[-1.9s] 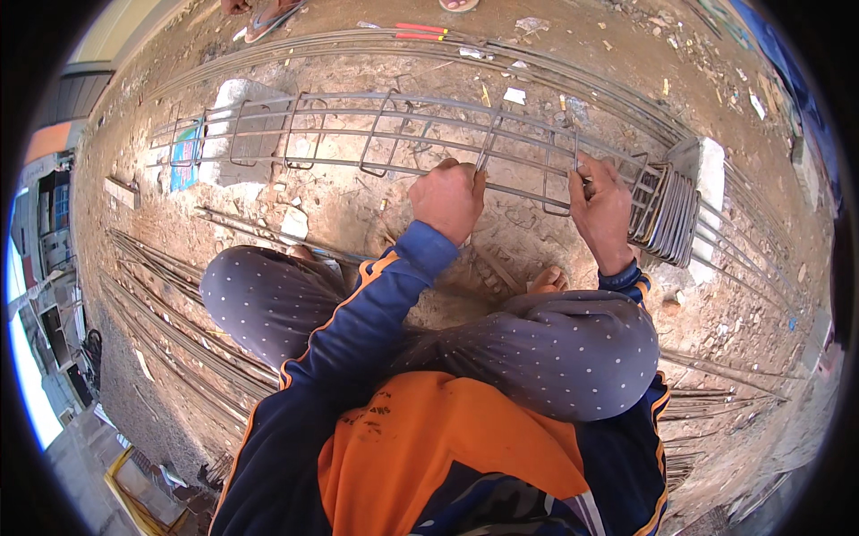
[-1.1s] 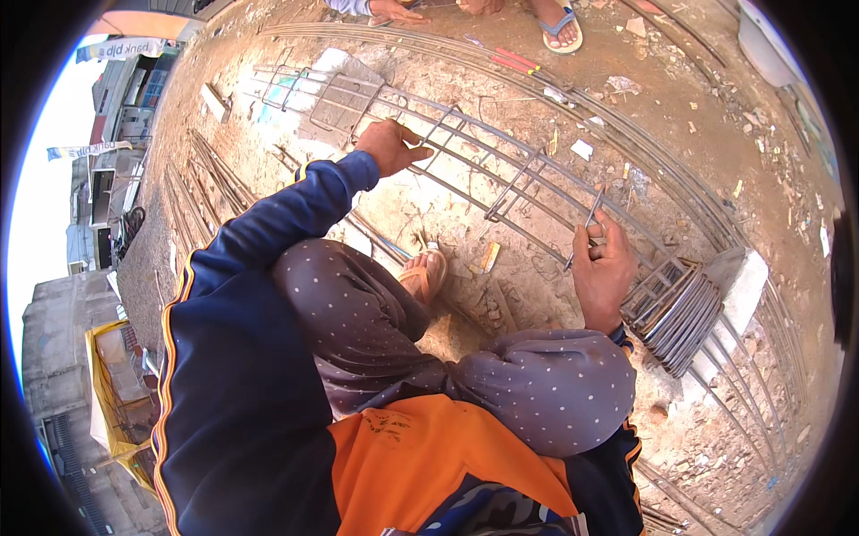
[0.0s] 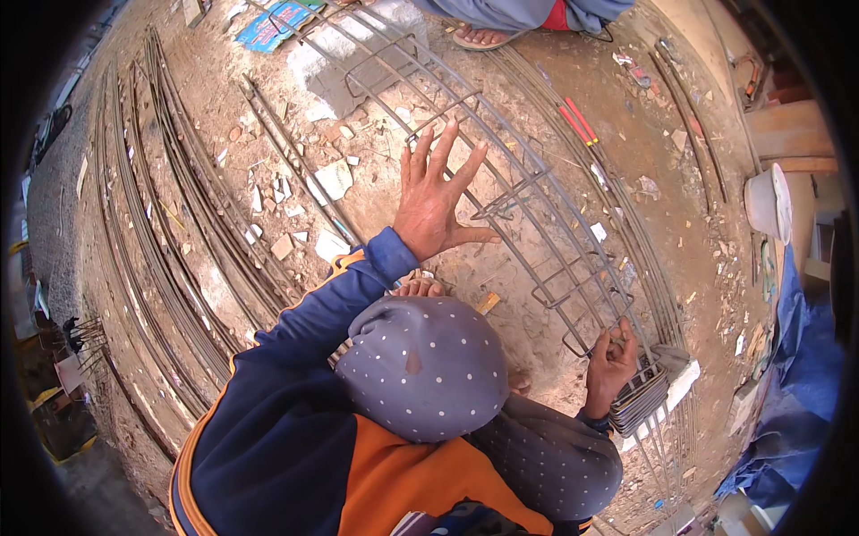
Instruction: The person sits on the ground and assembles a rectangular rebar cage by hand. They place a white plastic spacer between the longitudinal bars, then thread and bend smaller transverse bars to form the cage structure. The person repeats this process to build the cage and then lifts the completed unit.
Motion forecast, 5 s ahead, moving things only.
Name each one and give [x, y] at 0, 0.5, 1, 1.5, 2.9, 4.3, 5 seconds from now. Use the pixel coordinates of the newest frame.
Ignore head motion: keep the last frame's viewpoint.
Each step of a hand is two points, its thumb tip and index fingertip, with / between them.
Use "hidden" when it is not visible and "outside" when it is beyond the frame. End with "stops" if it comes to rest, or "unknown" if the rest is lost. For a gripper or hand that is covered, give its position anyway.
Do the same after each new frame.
long rebar cage: [540, 234] [536, 236] [540, 234] [533, 230] stops
rectangular steel stirrup: [599, 323] [594, 322] [585, 313] stops
left hand: [494, 250]/[488, 147] [486, 251]/[503, 137] [488, 246]/[506, 138] [497, 227]/[493, 171] [414, 131]/[413, 122] [440, 146]/[433, 95] [429, 115]/[446, 97]
right hand: [604, 334]/[621, 319] [602, 333]/[619, 316] [589, 320]/[610, 301] stops

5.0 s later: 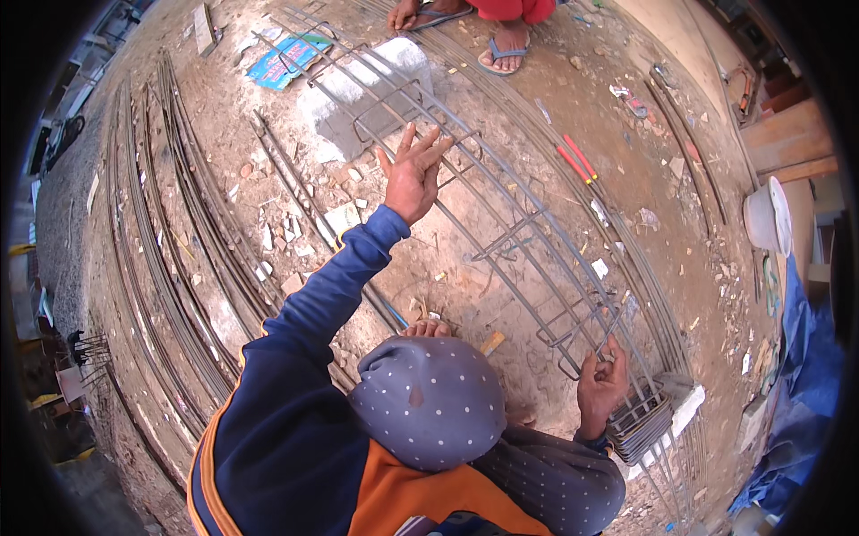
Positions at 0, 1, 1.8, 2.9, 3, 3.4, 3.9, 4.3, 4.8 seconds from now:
rectangular steel stirrup: [510, 236] [510, 236] [510, 236] [510, 236] [510, 236] [510, 236] [510, 236] [519, 225] [497, 205]
rectangular steel stirrup: [450, 159] [448, 164] [448, 164] [453, 161] [454, 159] [448, 147] [446, 145] [437, 145] [437, 145]
left hand: [437, 161]/[452, 143] [375, 106]/[377, 98] [372, 107]/[377, 96] [426, 163]/[425, 143] [419, 162]/[422, 150] [419, 154]/[423, 147] [433, 162]/[427, 146] [498, 233]/[500, 227] [482, 219]/[484, 213]

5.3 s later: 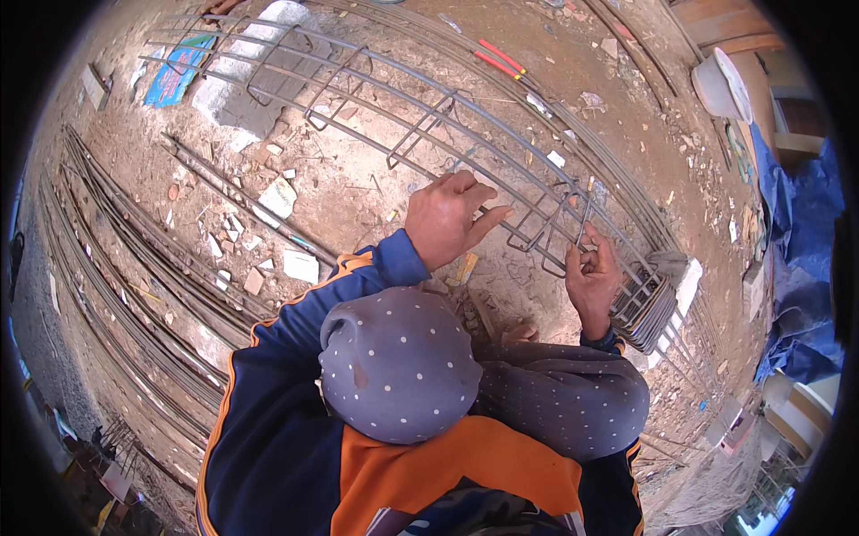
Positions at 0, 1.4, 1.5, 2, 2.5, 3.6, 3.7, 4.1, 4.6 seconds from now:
long rebar cage: [483, 167] [484, 170] [488, 175] [527, 204] [519, 199] [550, 217] [554, 219] [532, 208] [532, 208]
rectangular steel stirrup: [569, 239] [560, 231] [562, 229] [616, 278] [606, 262] [621, 281] stops
rectangular steel stirrup: [544, 217] [506, 176] [504, 178] [586, 253] stops
rectangular steel stirrup: [421, 130] [421, 130] [421, 130] [511, 184] [522, 184] [590, 235] [592, 234] [590, 244] [590, 244]
left hand: [499, 211]/[488, 190] [508, 200]/[488, 202] [508, 199]/[487, 200] [504, 200]/[498, 185] [520, 234]/[537, 214] [568, 290]/[586, 273] [572, 294]/[589, 277] [588, 348]/[585, 337] [548, 331]/[541, 325]
right hand: [571, 248]/[584, 224] [567, 239]/[579, 221] [571, 237]/[583, 220] [618, 261]/[632, 258] [612, 273]/[624, 263] [618, 292]/[628, 284] [621, 293]/[630, 286] [650, 319]/[663, 318] [649, 312]/[663, 312]

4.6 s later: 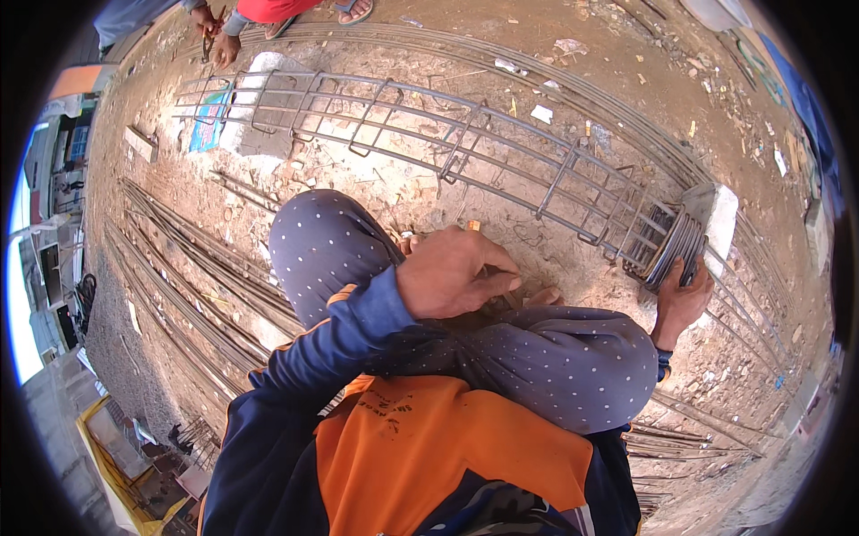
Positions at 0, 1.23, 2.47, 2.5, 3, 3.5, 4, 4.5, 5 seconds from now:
long rebar cage: [490, 150] [526, 164] [562, 189] [562, 188] [592, 202] [595, 225] [599, 229] [602, 233] [613, 238]
rectangular steel stirrup: [557, 181] [468, 140] [578, 183] stops
bunch of steel stirrups: [671, 248] [673, 252] [672, 256] [673, 254] [685, 256] [685, 254] [679, 254] [688, 265] [734, 301]
left hand: [510, 274]/[508, 270] [458, 171]/[451, 174] [527, 221]/[539, 201] [526, 228]/[535, 212] [529, 243]/[535, 232] [552, 156]/[594, 154] unknown
right hand: [679, 255]/[698, 254] [620, 227]/[643, 220] [688, 265]/[706, 255] [687, 263]/[704, 251] [680, 263]/[701, 245] [682, 265]/[710, 248] [671, 277]/[708, 266] [664, 285]/[703, 270] [722, 313]/[740, 301]

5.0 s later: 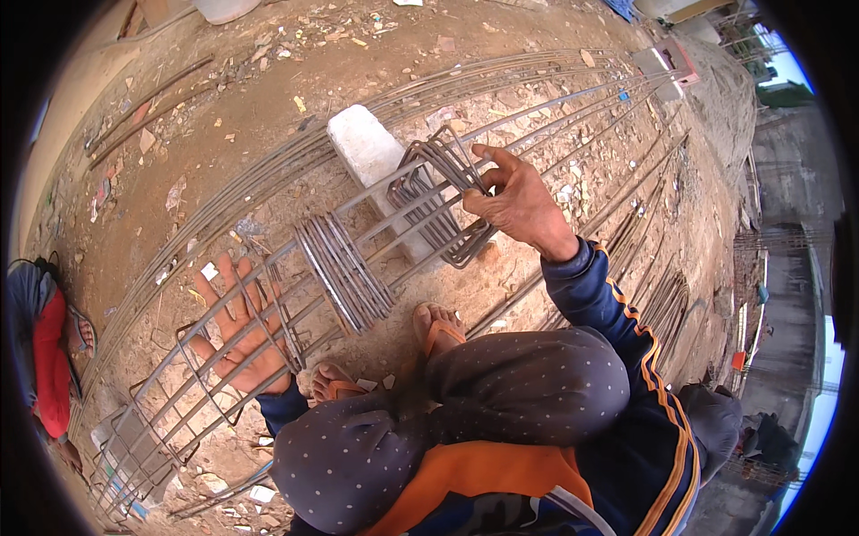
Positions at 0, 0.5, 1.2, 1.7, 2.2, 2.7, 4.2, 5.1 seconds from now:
bunch of steel stirrups: [443, 196] [528, 148] [485, 151] [485, 151] [485, 151] [519, 141] [570, 121] [570, 121]
small bunch of steel stirrups: [356, 267] [356, 267] [366, 252] [389, 224] [465, 177] [500, 160] [485, 160] [485, 160]
small bunch of steel stirrups: hidden hidden hidden [336, 266] [336, 266] [336, 266] [336, 266] [417, 204]
right hand: [466, 202]/[480, 156] [545, 148]/[556, 126] [389, 252]/[391, 209] [400, 250]/[387, 203] [497, 187]/[485, 152] [512, 166]/[517, 143] [375, 270]/[372, 219] [466, 209]/[445, 179]

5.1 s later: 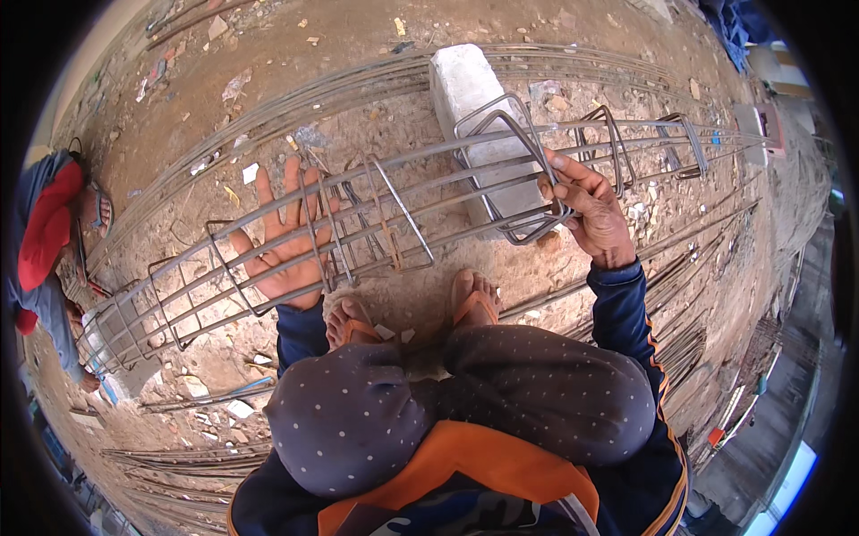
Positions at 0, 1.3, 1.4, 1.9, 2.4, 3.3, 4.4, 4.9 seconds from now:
long rebar cage: hidden [381, 215] [382, 215] [373, 217] [365, 219] hidden [359, 224] [369, 220]
rectangular steel stirrup: [338, 228] [338, 228] [338, 228] [338, 228] [338, 228] [338, 228] [371, 218] [439, 194]
small bunch of steel stirrups: [510, 169] [578, 161] [569, 160] [588, 156] stops
pair of steel stirrups: [395, 212] [395, 212] [395, 212] [395, 212] [394, 206] [537, 162] [533, 167] [533, 167]
right hand: [555, 191]/[542, 153] [596, 182]/[600, 157] [588, 186]/[595, 162] [603, 171]/[615, 159] [406, 217]/[409, 159] [572, 144]/[563, 135] [387, 263]/[348, 158] [459, 237]/[422, 132]

